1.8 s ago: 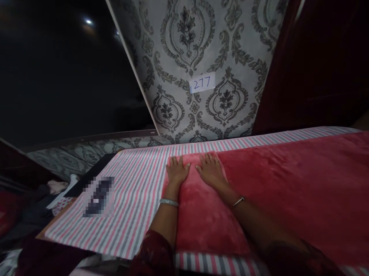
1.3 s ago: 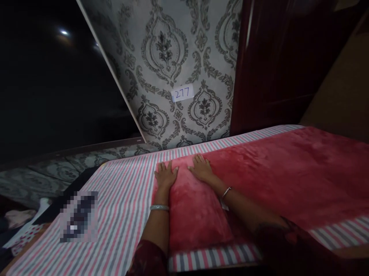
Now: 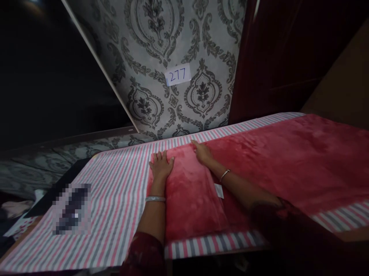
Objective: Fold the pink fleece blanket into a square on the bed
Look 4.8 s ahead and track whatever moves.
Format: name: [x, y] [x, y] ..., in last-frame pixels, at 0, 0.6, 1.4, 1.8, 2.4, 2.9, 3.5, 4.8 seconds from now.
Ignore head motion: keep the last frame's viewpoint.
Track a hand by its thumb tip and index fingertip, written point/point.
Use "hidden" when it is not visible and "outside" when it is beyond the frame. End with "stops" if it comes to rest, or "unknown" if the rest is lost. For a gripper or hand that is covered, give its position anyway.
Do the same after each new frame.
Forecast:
pink fleece blanket: [254, 167] [258, 169] stops
left hand: [172, 157]/[165, 151] [173, 156]/[166, 151] [172, 157]/[166, 151] [172, 157]/[166, 152] [172, 158]/[165, 152] [171, 157]/[164, 152] [175, 159]/[172, 152] [183, 194]/[176, 175]
right hand: [194, 150]/[192, 141] [199, 178]/[200, 156] [213, 206]/[206, 178] [218, 198]/[209, 176] [211, 222]/[202, 203] [180, 155]/[182, 146] [187, 152]/[187, 147] [191, 176]/[189, 164]

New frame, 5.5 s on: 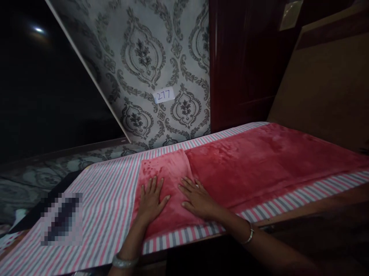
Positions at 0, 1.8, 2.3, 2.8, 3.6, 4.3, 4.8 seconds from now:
pink fleece blanket: [231, 170] [211, 175] [193, 180] [188, 181] [205, 176] [215, 171] [215, 171]
left hand: [165, 195]/[162, 180] [144, 223]/[144, 209] [105, 224]/[111, 210] [120, 227]/[118, 212] [128, 213]/[128, 198] [154, 186]/[152, 183] [147, 196]/[148, 191]

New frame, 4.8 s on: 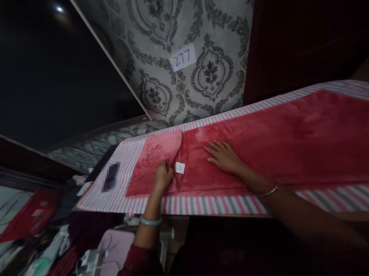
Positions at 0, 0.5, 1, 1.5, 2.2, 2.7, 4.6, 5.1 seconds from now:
pink fleece blanket: [242, 150] [241, 149] [230, 155] [232, 158] [231, 157] [231, 155] [219, 150] [217, 149]
left hand: [168, 168]/[169, 164] [165, 167]/[170, 164] [159, 169]/[163, 159] [160, 170]/[163, 160] [158, 164]/[161, 156] [177, 173]/[175, 160] unknown
right hand: [207, 157]/[204, 148] [209, 158]/[204, 149] [185, 170]/[184, 168] [179, 166]/[181, 165] [176, 177]/[167, 175] [186, 171]/[181, 173] outside outside

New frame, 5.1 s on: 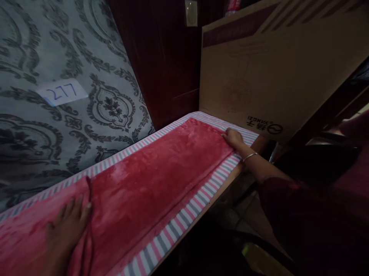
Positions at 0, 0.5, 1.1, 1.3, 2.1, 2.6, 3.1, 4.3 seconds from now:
pink fleece blanket: [151, 180] [152, 181] [155, 179] [155, 178] [158, 176] [159, 176] [154, 174] [148, 178]
right hand: [222, 135]/[225, 135] [212, 129]/[217, 132] [210, 129]/[214, 129] [204, 124]/[209, 128] [192, 118]/[198, 124] [191, 122]/[195, 123] [211, 130]/[217, 133] [225, 139]/[227, 138]

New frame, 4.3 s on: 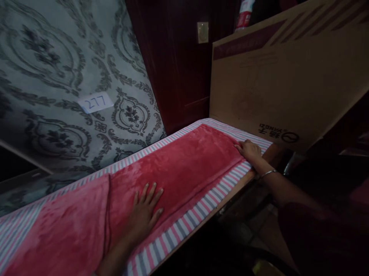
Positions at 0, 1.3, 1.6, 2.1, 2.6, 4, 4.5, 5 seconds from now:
pink fleece blanket: [159, 178] [155, 180] [155, 180] [155, 180] [155, 180] [159, 192] hidden hidden
left hand: [159, 207]/[162, 190] [116, 182]/[114, 175] [122, 186]/[119, 180] [121, 188]/[120, 179] [121, 188]/[119, 180] [124, 191]/[122, 181] [128, 191]/[125, 183] [97, 187]/[107, 183]
right hand: [234, 145]/[238, 144] [217, 140]/[216, 133] [218, 145]/[217, 137] [186, 144]/[185, 136] [193, 142]/[193, 136] [216, 135]/[221, 138] unknown

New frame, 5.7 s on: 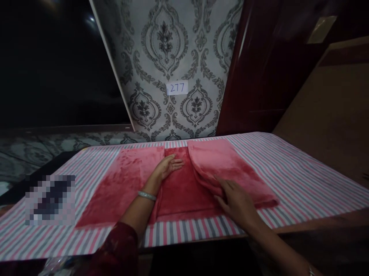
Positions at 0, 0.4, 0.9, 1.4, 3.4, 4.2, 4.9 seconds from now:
left hand: [177, 156]/[177, 156] [192, 160]/[190, 160] [201, 170]/[199, 167] [211, 198]/[204, 184] [203, 164]/[192, 149] [189, 148]/[180, 139] [192, 160]/[187, 144]
right hand: [219, 193]/[211, 175] [223, 197]/[215, 187] [214, 215]/[207, 197] [248, 194]/[243, 190] [254, 178]/[249, 169] [254, 178]/[246, 173] [257, 178]/[247, 171]

